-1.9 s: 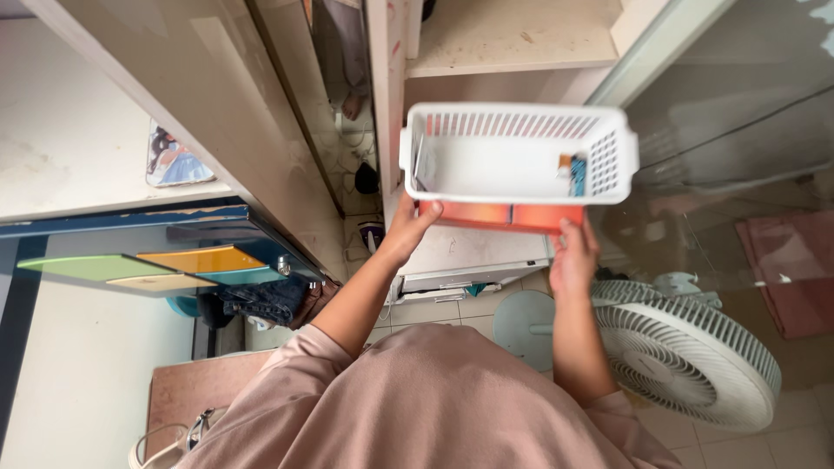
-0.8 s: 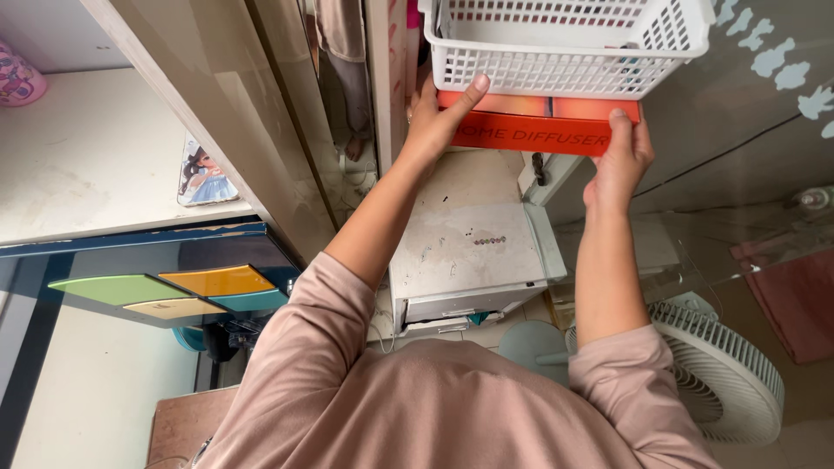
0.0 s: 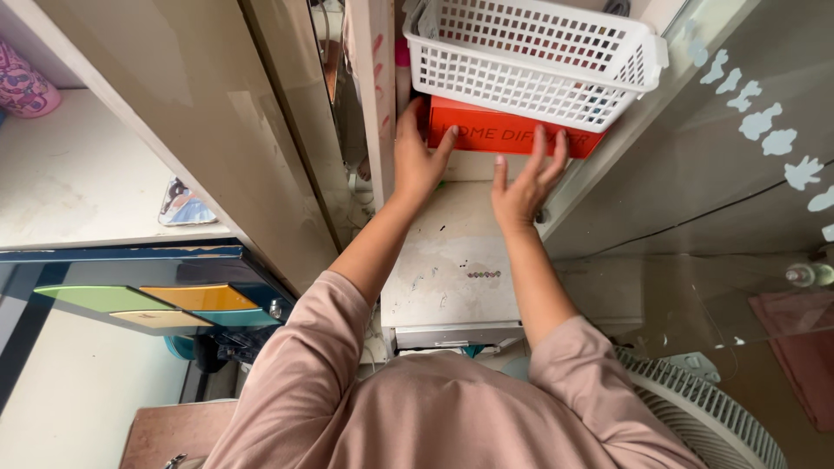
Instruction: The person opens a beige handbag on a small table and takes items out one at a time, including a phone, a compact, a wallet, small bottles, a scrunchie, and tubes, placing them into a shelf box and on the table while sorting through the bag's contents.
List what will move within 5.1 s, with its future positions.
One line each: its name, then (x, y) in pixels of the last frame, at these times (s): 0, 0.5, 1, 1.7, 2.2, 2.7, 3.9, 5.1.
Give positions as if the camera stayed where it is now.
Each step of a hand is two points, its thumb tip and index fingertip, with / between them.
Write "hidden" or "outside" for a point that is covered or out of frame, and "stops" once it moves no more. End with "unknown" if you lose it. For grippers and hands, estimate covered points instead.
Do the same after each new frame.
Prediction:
orange home diffuser box: (515, 130) (509, 127) (522, 118) (522, 104) (523, 113) (521, 110) (545, 97) (545, 97)
white plastic basket: (532, 60) (557, 59) (548, 41) (550, 22) (538, 27) (537, 22) (524, 44) (524, 44)
left hand: (454, 128)/(418, 98) (486, 67)/(484, 36) (488, 45)/(482, 28) (486, 31)/(488, 5) (455, 46)/(449, 13) (446, 27)/(444, 12) (390, 236)/(382, 212) outside
right hand: (505, 155)/(548, 132) (501, 158)/(524, 121) (540, 113)/(577, 76) (521, 104)/(549, 67) (519, 98)/(525, 84) (520, 96)/(541, 79) (432, 229)/(430, 210) outside

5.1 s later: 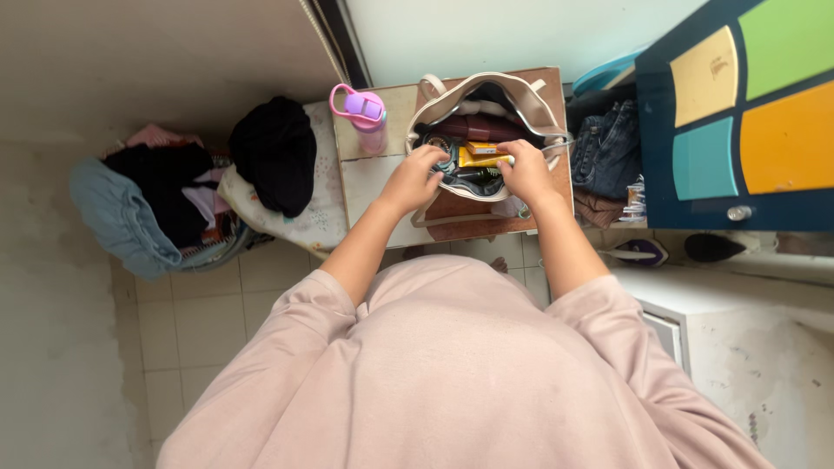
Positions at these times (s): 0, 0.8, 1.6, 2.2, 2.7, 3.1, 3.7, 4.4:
small yellow-orange packet: (489, 151) (503, 125) (607, 220) (780, 356) outside outside outside outside
left hand: (440, 174)/(445, 156) (446, 165)/(445, 147) (580, 208)/(582, 231) (762, 309)/(728, 324) outside outside outside outside
right hand: (498, 162)/(498, 146) (516, 127)/(511, 120) (628, 227)/(640, 212) (779, 376)/(827, 363) outside outside outside outside

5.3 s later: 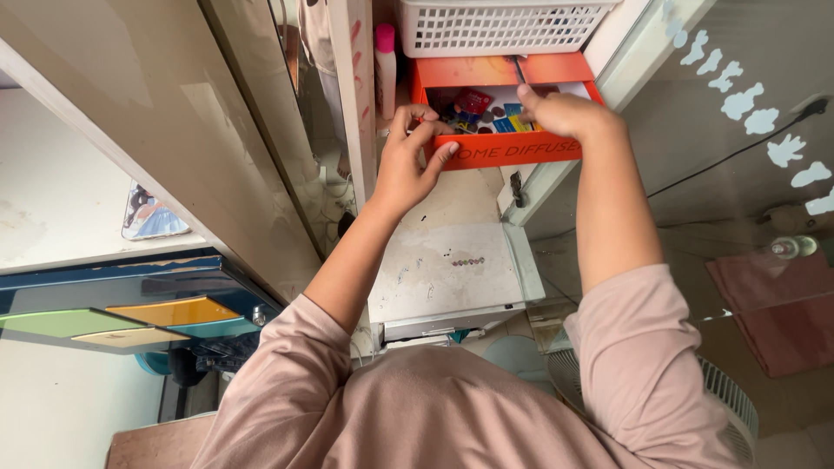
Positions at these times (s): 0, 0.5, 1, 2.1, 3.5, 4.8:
orange home diffuser box: (508, 111) (508, 109) (487, 122) stops
small yellow-orange packet: (528, 115) (508, 123) stops
yellow tube with white cap: hidden hidden hidden outside outside (478, 229)
left hand: (455, 146)/(447, 134) (448, 138)/(442, 118) (402, 228)/(372, 189) outside outside (420, 184)/(426, 146)
right hand: (521, 92)/(524, 120) (492, 176)/(510, 141) (450, 199)/(478, 145) outside outside (488, 257)/(477, 244)

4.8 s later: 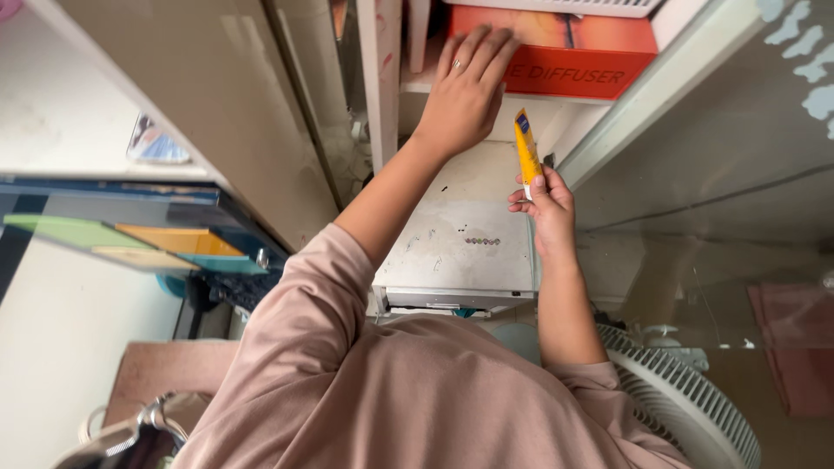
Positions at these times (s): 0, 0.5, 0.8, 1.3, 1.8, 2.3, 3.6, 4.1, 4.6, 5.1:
orange home diffuser box: (553, 55) (533, 37) (532, 28) (535, 56) (532, 62) (533, 58) hidden hidden hidden hidden
yellow tube with white cap: (526, 154) (563, 117) (575, 85) (605, 43) (577, 50) (584, 34) hidden hidden hidden hidden
left hand: (494, 85)/(510, 42) (503, 63)/(524, 17) (514, 53)/(531, 7) (499, 80)/(516, 49) (504, 79)/(496, 48) (497, 70)/(486, 27) (231, 372)/(211, 357) outside outside outside
right hand: (537, 175)/(526, 167) (574, 135)/(558, 130) (588, 105)/(569, 100) (621, 68)/(639, 62) (579, 69)/(609, 56) (539, 93)/(553, 65) (259, 364)/(249, 356) outside outside outside

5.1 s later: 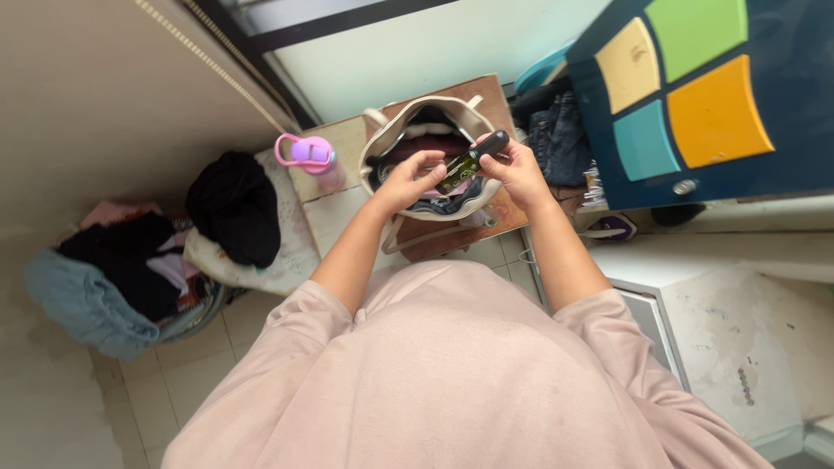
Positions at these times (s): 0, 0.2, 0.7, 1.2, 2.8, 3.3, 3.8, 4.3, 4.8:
dark green bottle with black cap: (470, 163) (507, 157) (620, 206) (781, 293) hidden hidden hidden hidden hidden
left hand: (444, 171)/(443, 157) (478, 170)/(487, 169) (593, 217)/(616, 187) (727, 285)/(759, 265) outside outside outside outside (697, 226)/(709, 209)
right hand: (481, 159)/(479, 145) (515, 164)/(526, 133) (671, 198)/(661, 199) (820, 302)/(824, 291) outside outside outside outside (723, 280)/(733, 256)

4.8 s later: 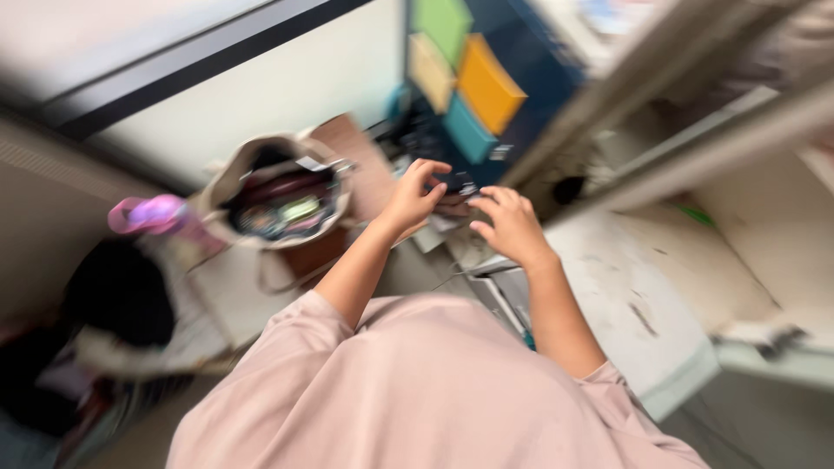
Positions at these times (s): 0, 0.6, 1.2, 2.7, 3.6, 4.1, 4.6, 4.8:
maroon wallet: (276, 188) (276, 188) (298, 184) (293, 159) (319, 172) (314, 174) (323, 172) (316, 171)
left hand: (445, 186)/(448, 169) (251, 206)/(248, 190) (254, 217)/(246, 197) (323, 176)/(323, 136) (294, 132)/(309, 131) (328, 146)/(320, 136) (349, 161)/(322, 137) (341, 159)/(318, 132)
right hand: (474, 226)/(474, 203) (315, 211)/(312, 200) (339, 180)/(336, 175) (314, 163)/(315, 140) (369, 144)/(370, 133) (355, 166)/(352, 157) (357, 180)/(347, 168) (353, 180)/(338, 160)

